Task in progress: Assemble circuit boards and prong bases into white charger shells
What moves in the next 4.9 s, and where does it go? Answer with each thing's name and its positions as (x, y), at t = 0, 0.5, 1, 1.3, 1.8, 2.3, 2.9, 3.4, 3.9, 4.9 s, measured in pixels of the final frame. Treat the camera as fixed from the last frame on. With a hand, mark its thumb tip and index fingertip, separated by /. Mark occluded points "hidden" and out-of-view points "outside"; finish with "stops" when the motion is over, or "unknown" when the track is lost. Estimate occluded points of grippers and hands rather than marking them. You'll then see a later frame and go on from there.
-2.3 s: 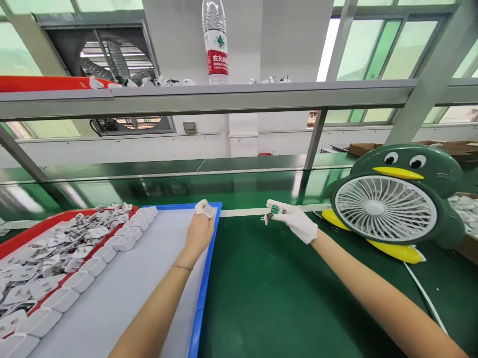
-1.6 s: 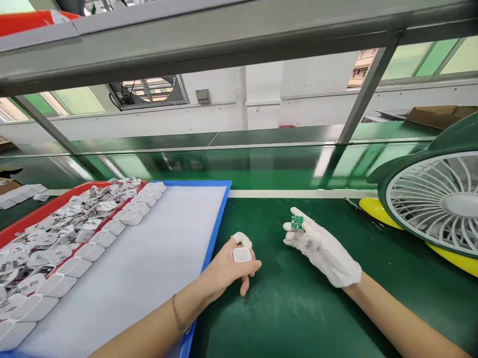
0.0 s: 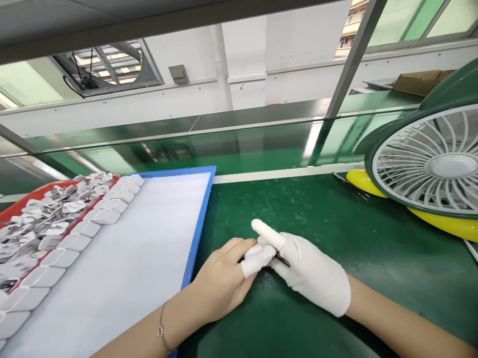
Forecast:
white charger shell: (255, 255) (246, 257) (254, 275) (255, 269) (248, 262) (249, 269) (253, 273) (252, 262) (234, 239) (239, 245)
circuit board with prong base: (281, 258) (261, 229) (256, 251) (255, 242) (269, 273) (270, 275) (270, 300) (266, 289) (255, 251) (260, 261)
black tweezers: (351, 186) (351, 186) (351, 186) (351, 186) (351, 186) (351, 186) (351, 186) (351, 186) (341, 184) (326, 181)
left hand: (256, 266)/(273, 252) (251, 251)/(240, 243) (262, 272)/(252, 269) (264, 264)/(247, 258) (252, 274)/(253, 244) (256, 284)/(260, 261) (248, 284)/(261, 267) (242, 270)/(255, 244) (234, 243)/(240, 222) (239, 251)/(242, 228)
right hand: (273, 256)/(256, 222) (255, 262)/(262, 237) (262, 275)/(252, 262) (262, 270)/(252, 253) (271, 254)/(264, 226) (274, 256)/(263, 240) (273, 256)/(259, 248) (282, 242)/(270, 230) (328, 189)/(325, 180) (326, 190)/(330, 176)

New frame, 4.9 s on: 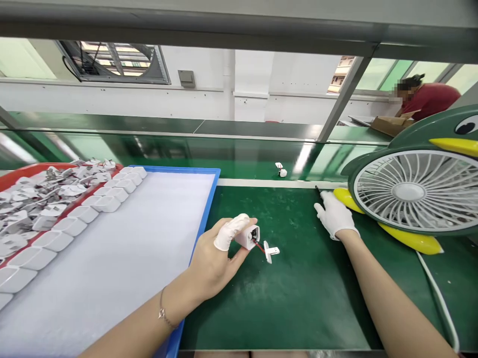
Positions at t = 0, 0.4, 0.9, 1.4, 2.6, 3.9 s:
white charger shell: (249, 236) (248, 237) (249, 239) (252, 241) stops
circuit board with prong base: (267, 250) (266, 251) (266, 252) (265, 255) (267, 260) (267, 255)
black tweezers: (319, 194) (303, 205) (310, 248) (307, 263) (303, 257) (316, 236)
left hand: (247, 242)/(254, 221) (247, 241)/(253, 220) (246, 244)/(252, 223) (247, 246)/(258, 232) (249, 249)/(257, 245) (248, 246)/(260, 232)
right hand: (318, 202)/(321, 191) (312, 209)/(310, 211) (296, 251)/(293, 243) (283, 273)/(282, 259) (279, 266)/(277, 255) (300, 239)/(297, 234)

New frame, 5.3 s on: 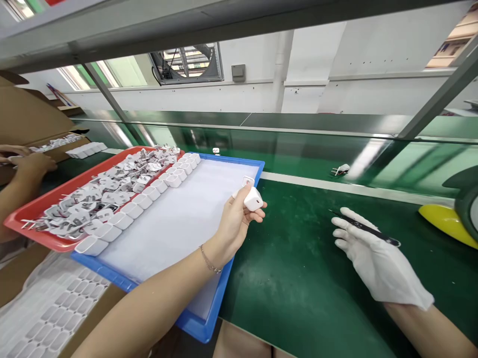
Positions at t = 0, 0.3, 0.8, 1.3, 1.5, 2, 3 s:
white charger shell: (253, 200) (254, 200) (265, 211) (282, 226) (282, 226) (283, 225) (283, 231)
circuit board with prong base: (249, 182) (250, 183) (262, 191) (277, 204) (279, 203) (279, 202) (282, 209)
black tweezers: (366, 230) (359, 227) (351, 229) (318, 272) (317, 271) stops
left hand: (252, 185)/(259, 196) (254, 186)/(259, 197) (266, 193)/(269, 208) (280, 207)/(286, 226) (283, 207)/(287, 227) (284, 206)/(287, 229) (286, 211)/(288, 235)
right hand: (345, 220)/(341, 210) (341, 225)/(353, 207) (346, 241)/(337, 224) (321, 287)/(303, 277) (322, 284)/(304, 289) (323, 278)/(315, 293) (321, 286)/(304, 276)

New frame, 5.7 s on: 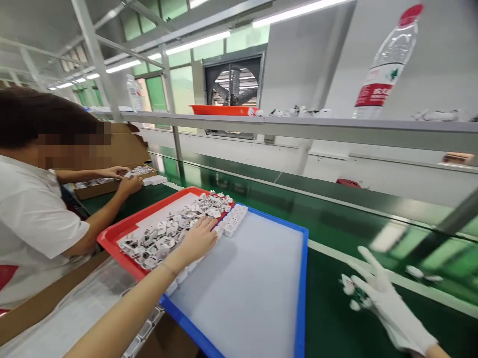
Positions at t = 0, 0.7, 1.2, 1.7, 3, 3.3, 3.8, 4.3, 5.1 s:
circuit board with prong base: (353, 292) (421, 323) (407, 318) (410, 326) (403, 343) (405, 345) (406, 351) (410, 355) outside
white charger shell: hidden (346, 272) (381, 327) (378, 331) (367, 330) (371, 335) (372, 335) (374, 340) (376, 346)
left hand: (213, 234)/(213, 233) (348, 282)/(344, 267) (386, 343)/(385, 310) outside/(381, 324) (366, 334)/(377, 319) (371, 340)/(379, 326) (374, 341)/(384, 332) (379, 348)/(386, 340) (380, 354)/(385, 349)
right hand: (357, 273)/(357, 257) (432, 304)/(416, 292) (422, 313)/(398, 297) (421, 314)/(395, 295) (399, 352)/(394, 313) (400, 353)/(395, 312) (397, 355)/(388, 308) outside/(391, 310) outside/(387, 315)

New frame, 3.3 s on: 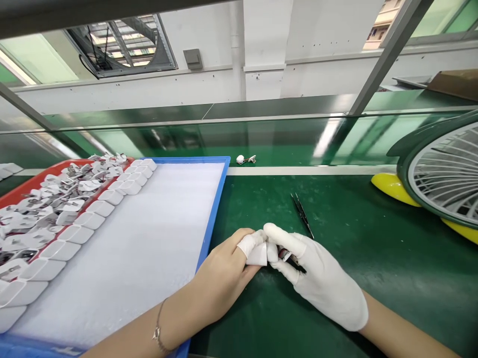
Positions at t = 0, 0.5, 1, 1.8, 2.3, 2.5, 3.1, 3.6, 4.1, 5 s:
circuit board with prong base: (277, 254) (282, 254) (284, 257) (287, 261) (297, 255) (279, 232) (273, 236) (264, 241) (265, 239) (272, 290)
white charger shell: (257, 254) (258, 253) (260, 256) (262, 260) (263, 260) (257, 249) (264, 261) (263, 267) (263, 263) (267, 260)
left hand: (257, 258)/(265, 241) (260, 257)/(269, 244) (264, 260)/(270, 250) (266, 264)/(270, 258) (266, 264)/(281, 247) (268, 260)/(268, 236) (279, 265)/(264, 255) (280, 263)/(262, 260) (277, 267)/(260, 255) (269, 276)/(257, 237)
right hand: (279, 257)/(267, 227) (279, 257)/(267, 223) (282, 259)/(267, 225) (284, 262)/(269, 229) (282, 261)/(294, 205) (285, 260)/(287, 232) (265, 276)/(287, 237) (271, 273)/(267, 250) (270, 286)/(272, 252) (293, 305)/(275, 282)

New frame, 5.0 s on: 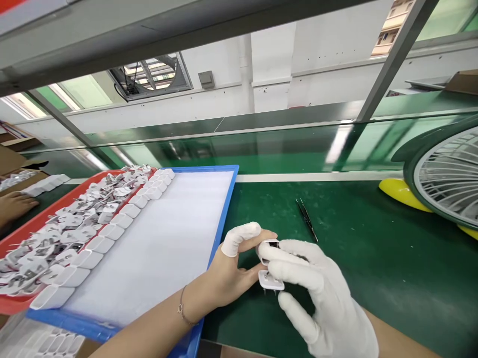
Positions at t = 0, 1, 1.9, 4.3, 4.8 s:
circuit board with prong base: (271, 275) (262, 273) (221, 211) hidden hidden
white charger shell: (267, 252) (266, 252) (236, 223) hidden hidden
left hand: (271, 268)/(258, 230) (266, 267)/(255, 232) (233, 209)/(240, 216) (19, 226)/(22, 235) (138, 214)/(138, 214)
right hand: (289, 290)/(272, 266) (304, 280)/(289, 285) (300, 222)/(292, 222) unknown

